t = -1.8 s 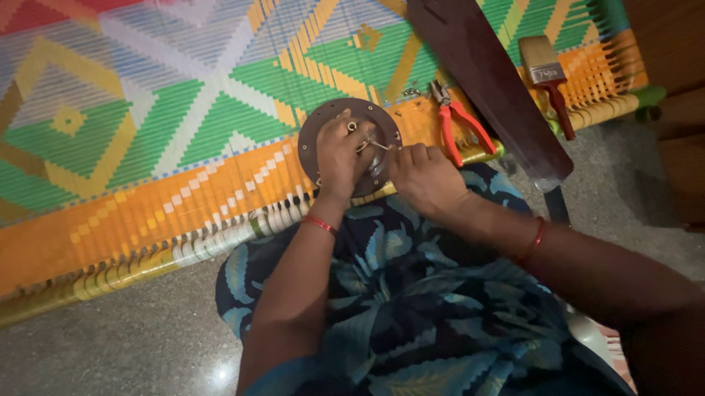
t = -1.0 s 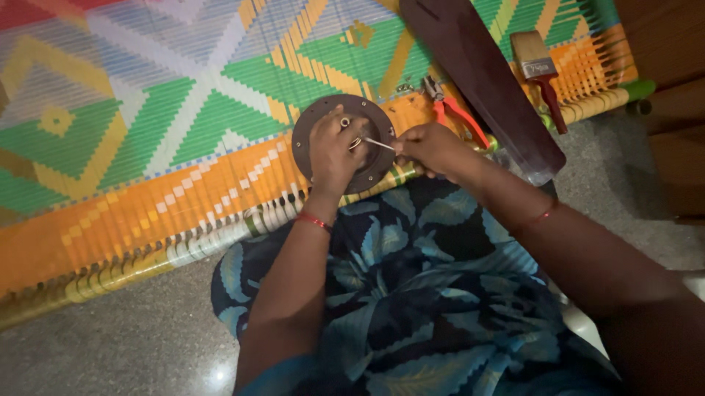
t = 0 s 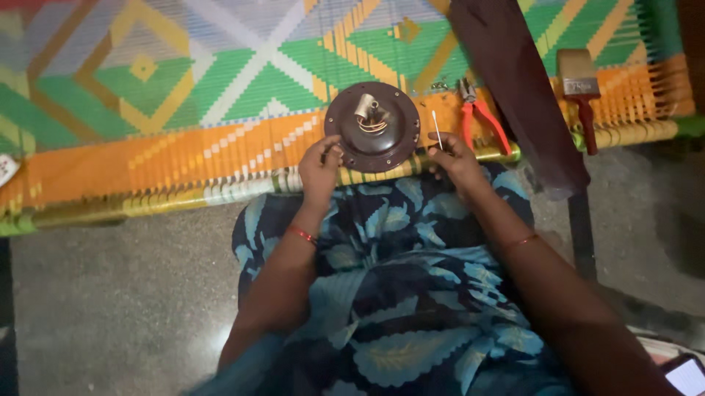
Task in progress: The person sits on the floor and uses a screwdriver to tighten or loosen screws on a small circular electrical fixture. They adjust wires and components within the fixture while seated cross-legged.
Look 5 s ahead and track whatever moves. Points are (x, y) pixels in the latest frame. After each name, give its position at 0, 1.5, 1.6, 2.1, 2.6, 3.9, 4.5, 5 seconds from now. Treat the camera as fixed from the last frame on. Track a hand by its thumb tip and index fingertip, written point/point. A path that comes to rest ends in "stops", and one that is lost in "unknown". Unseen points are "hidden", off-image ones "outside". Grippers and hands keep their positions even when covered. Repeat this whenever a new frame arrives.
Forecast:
black-handled screwdriver: (441, 146) (429, 146) (429, 144) (426, 133) (417, 134) (406, 114) stops
small silver cylindrical capacitor with wires: (365, 106) (365, 106) (365, 106) (360, 95) (362, 92) (361, 87) stops
left hand: (338, 148)/(337, 139) (362, 116)/(372, 122) (364, 117)/(367, 125) (373, 119)/(376, 124) (378, 119)/(379, 121) (375, 120)/(374, 116) stops
right hand: (432, 151)/(431, 137) (425, 153)/(424, 136) (425, 147)/(423, 133) (422, 138)/(420, 127) (414, 139)/(411, 129) (399, 117)/(397, 118) stops

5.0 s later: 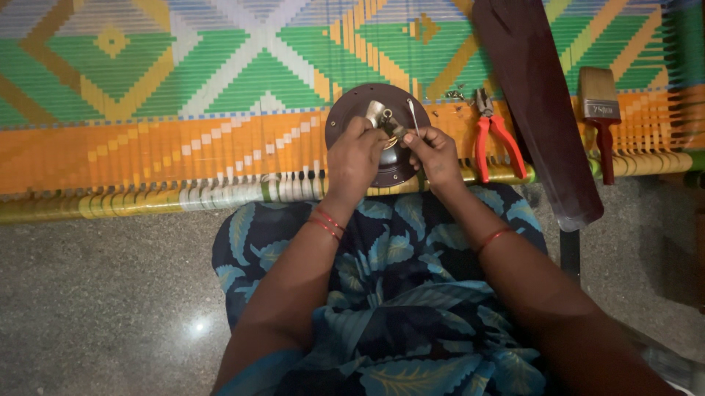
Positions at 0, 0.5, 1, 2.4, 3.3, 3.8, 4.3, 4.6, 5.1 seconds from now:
small silver cylindrical capacitor with wires: (374, 112) (373, 112) (372, 116) (361, 146) (362, 146) hidden hidden hidden hidden
left hand: (385, 141)/(384, 139) (384, 140)/(381, 138) (368, 137)/(372, 144) (380, 158)/(384, 167) (364, 143)/(367, 130) (376, 145)/(374, 146) (378, 142)/(375, 142) (379, 145)/(375, 143) (387, 152)/(382, 150)

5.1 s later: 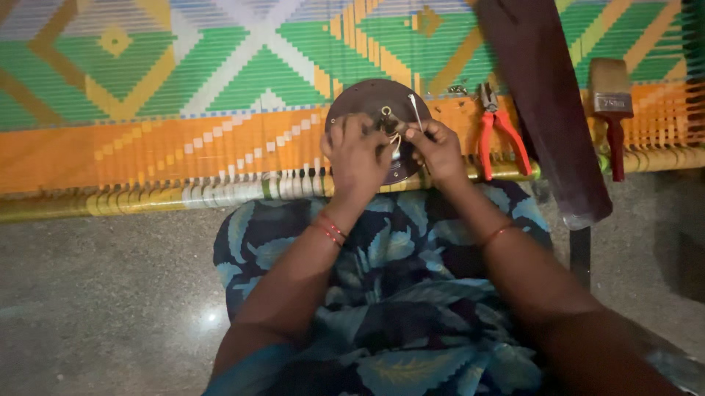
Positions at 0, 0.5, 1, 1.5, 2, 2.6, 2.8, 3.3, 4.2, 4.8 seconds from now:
left hand: (390, 148)/(385, 146) (382, 139)/(384, 135) (381, 136)/(379, 134) (380, 133)/(377, 131) (387, 146)/(381, 138) (386, 142)/(379, 136) (385, 137)/(379, 132) (384, 139)/(380, 138) (387, 136)/(386, 130) (387, 134)/(385, 133)
right hand: (409, 132)/(407, 132) (409, 131)/(406, 133) (409, 133)/(408, 134) (410, 131)/(407, 134) (408, 132)/(406, 133) (410, 133)/(407, 134) (409, 133)/(407, 134) (407, 134)/(406, 135) (408, 135)/(408, 135) (420, 140)/(422, 115)

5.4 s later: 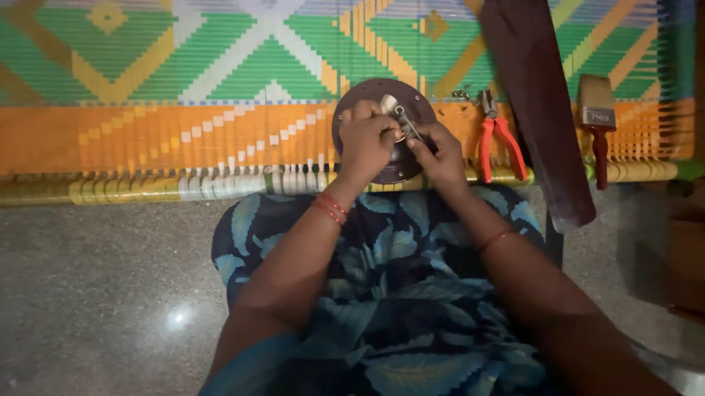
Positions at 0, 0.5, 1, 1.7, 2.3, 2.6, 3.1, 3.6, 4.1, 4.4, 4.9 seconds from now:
black-handled screwdriver: (420, 139) (454, 146) (458, 157) (446, 150) (441, 149) (440, 149) (433, 149) (422, 143) (419, 141) stops
right hand: (411, 143)/(413, 131) (452, 161)/(453, 135) (464, 168)/(472, 154) (459, 164)/(466, 157) (455, 164)/(458, 156) (453, 164)/(457, 157) (440, 165)/(445, 150) (432, 153)/(433, 140) (432, 153)/(418, 131) (437, 153)/(422, 139) (432, 148)/(426, 139)

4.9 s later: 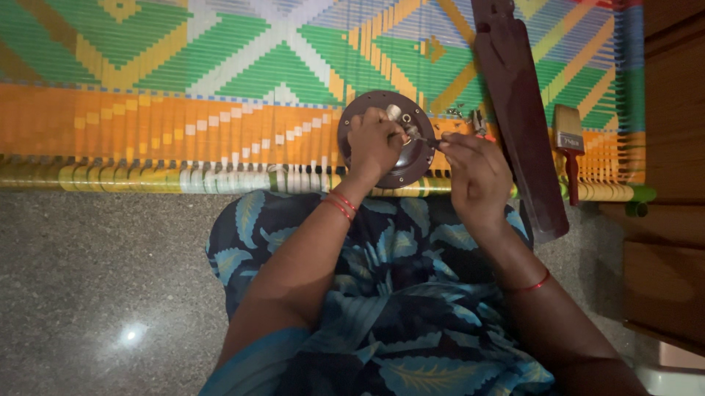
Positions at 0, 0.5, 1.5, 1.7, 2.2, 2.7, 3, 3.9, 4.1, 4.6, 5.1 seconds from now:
right hand: (449, 152)/(446, 143) (450, 154)/(448, 147) (456, 157)/(463, 154) (459, 158)/(465, 157) (459, 157)/(471, 152) (448, 162)/(456, 157) (448, 160)/(451, 152) (459, 158)/(445, 151) (447, 160)/(443, 155) (449, 161)/(449, 148) (459, 155)/(452, 145)

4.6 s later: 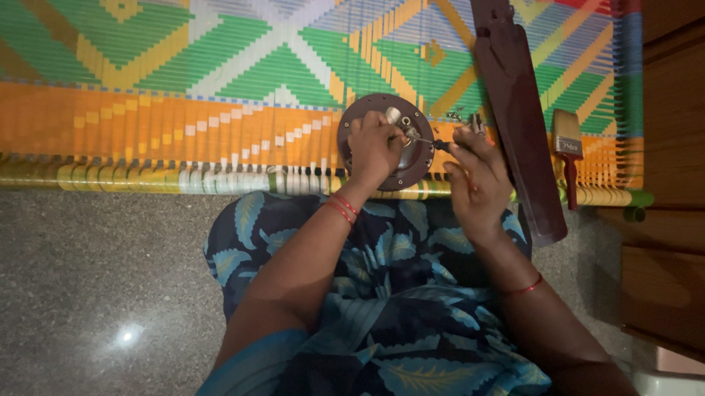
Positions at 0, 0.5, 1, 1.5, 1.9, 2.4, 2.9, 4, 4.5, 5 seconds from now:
black-handled screwdriver: (438, 144) (438, 145) (439, 143) (454, 199) (437, 193) (442, 196) hidden hidden hidden hidden
left hand: (402, 139)/(401, 141) (402, 139)/(401, 141) (401, 141)/(401, 141) (396, 139)/(400, 139) (396, 139)/(399, 142) (395, 140)/(396, 142) (398, 139)/(397, 139) (398, 147)/(418, 112) (385, 147)/(419, 115) (402, 149)/(419, 119)
right hand: (450, 163)/(450, 150) (460, 157)/(453, 147) (462, 154)/(454, 150) (432, 148)/(435, 130) (417, 143)/(416, 137) (416, 145)/(416, 135) (405, 147)/(413, 130) stops

